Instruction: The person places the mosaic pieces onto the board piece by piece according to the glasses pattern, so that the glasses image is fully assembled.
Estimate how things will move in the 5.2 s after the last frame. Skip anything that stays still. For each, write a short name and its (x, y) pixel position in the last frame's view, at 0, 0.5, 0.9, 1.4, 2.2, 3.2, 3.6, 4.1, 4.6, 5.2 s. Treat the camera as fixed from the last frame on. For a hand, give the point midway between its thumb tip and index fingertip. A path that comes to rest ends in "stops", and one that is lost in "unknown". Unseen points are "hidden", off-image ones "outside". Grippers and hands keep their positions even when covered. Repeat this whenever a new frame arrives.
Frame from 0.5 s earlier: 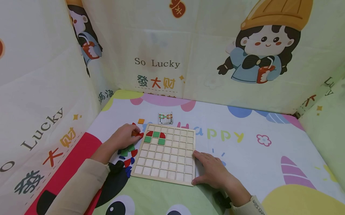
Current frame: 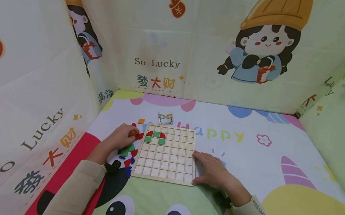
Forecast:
red quarter-circle tile: (137, 137) (138, 137) (139, 137) (139, 139) (143, 145) (146, 146) stops
left hand: (135, 138) (137, 138) (138, 137) (138, 140) (141, 148) (144, 148) (144, 148) (145, 148) (142, 143) (134, 137)

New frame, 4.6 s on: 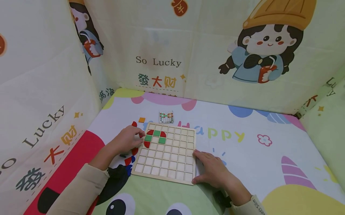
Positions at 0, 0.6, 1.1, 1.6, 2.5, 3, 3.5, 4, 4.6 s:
orange square tile: hidden (134, 132) (134, 132) (134, 135) (136, 134) (143, 137) (148, 141) (151, 144) (152, 145)
left hand: (143, 142) (135, 135) (133, 135) (133, 136) (134, 136) (142, 139) (147, 143) (150, 146) (151, 147)

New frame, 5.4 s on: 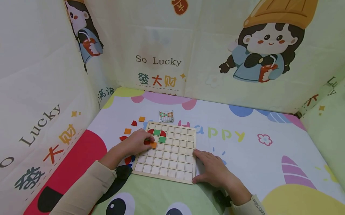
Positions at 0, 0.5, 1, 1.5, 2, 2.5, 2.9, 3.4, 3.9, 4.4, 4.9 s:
red quarter-circle tile: (134, 124) (134, 124) (134, 124) (134, 124) (134, 124) (136, 125) (138, 127) (139, 127) (143, 129) (150, 138) (156, 144)
left hand: (153, 147) (153, 147) (144, 135) (135, 127) (133, 125) (135, 126) (136, 128) (137, 128) (141, 131) (148, 139) (155, 147)

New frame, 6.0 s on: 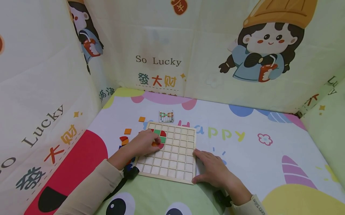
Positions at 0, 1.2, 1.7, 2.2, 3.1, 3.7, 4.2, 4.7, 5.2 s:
green square tile: (132, 145) (132, 145) (132, 145) (132, 145) (133, 144) (135, 142) (135, 141) (145, 137) (157, 137)
left hand: (160, 149) (158, 146) (146, 139) (134, 141) (133, 146) (133, 143) (133, 143) (142, 139) (155, 140)

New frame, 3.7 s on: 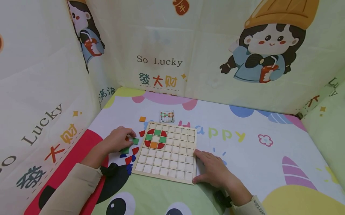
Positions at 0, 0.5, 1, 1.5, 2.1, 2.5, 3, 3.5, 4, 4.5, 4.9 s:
green square tile: (135, 142) (135, 141) (146, 137) (157, 137) (167, 141) stops
left hand: (133, 142) (133, 143) (142, 139) (156, 140) (166, 142) (168, 142) (169, 142) (169, 142) (161, 139) (149, 138) (142, 135)

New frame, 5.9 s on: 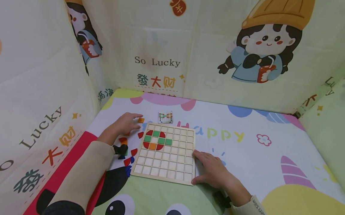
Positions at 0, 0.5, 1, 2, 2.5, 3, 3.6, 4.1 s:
orange square tile: (141, 120) (141, 121) (139, 124) (139, 127) (139, 128) (144, 128) (159, 132) (171, 138)
left hand: (140, 122) (140, 122) (137, 124) (137, 128) (137, 129) (144, 129) (160, 134) (172, 141)

